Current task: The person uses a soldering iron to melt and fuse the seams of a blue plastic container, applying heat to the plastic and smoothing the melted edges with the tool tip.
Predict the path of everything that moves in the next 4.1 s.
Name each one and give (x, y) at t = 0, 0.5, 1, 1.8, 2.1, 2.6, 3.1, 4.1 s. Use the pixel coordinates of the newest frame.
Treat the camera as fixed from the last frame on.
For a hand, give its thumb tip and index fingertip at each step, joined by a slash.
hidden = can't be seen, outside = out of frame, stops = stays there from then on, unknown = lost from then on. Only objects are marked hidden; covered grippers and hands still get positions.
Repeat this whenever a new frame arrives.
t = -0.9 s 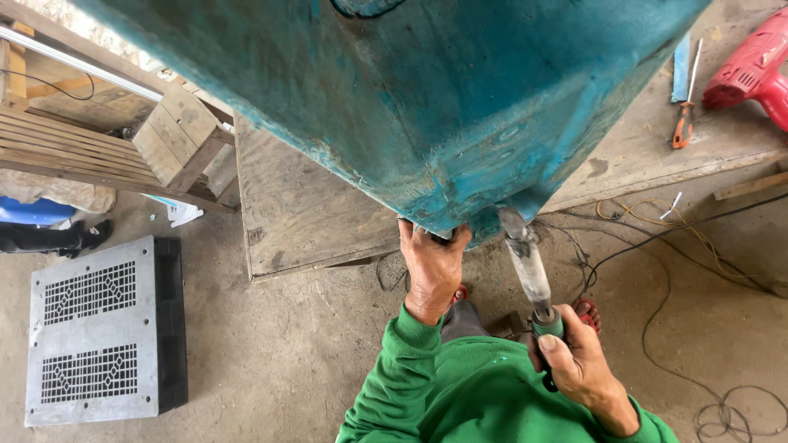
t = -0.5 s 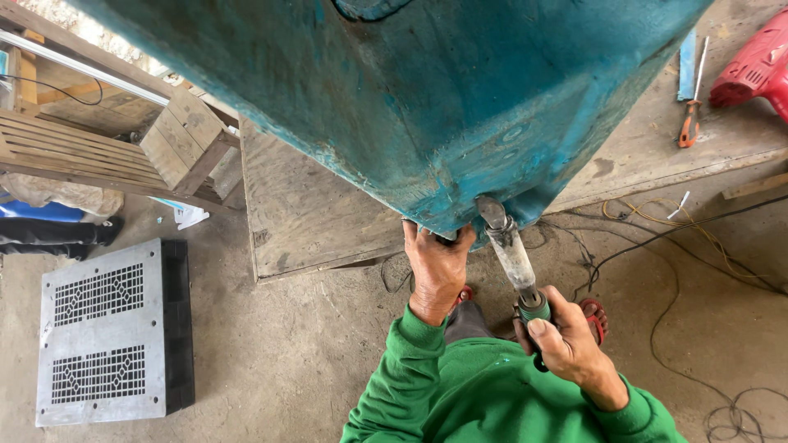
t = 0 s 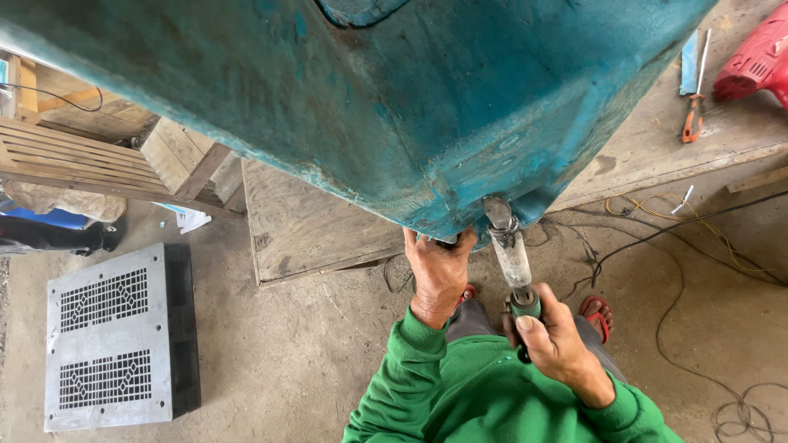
green-handled soldering iron: (517, 277) (536, 280) (520, 285) (522, 293) (525, 290) (524, 290) (538, 287) (540, 281)
large blue plastic container: (412, 98) (414, 99) (412, 100) (401, 108) (397, 111) (396, 114) (394, 111) (386, 111)
right hand: (519, 317)/(513, 306) (550, 322)/(543, 323) (523, 328)/(521, 326) (540, 339)/(527, 321) (533, 332)/(535, 310) (540, 334)/(529, 318) (544, 327)/(546, 302) (551, 324)/(550, 297)

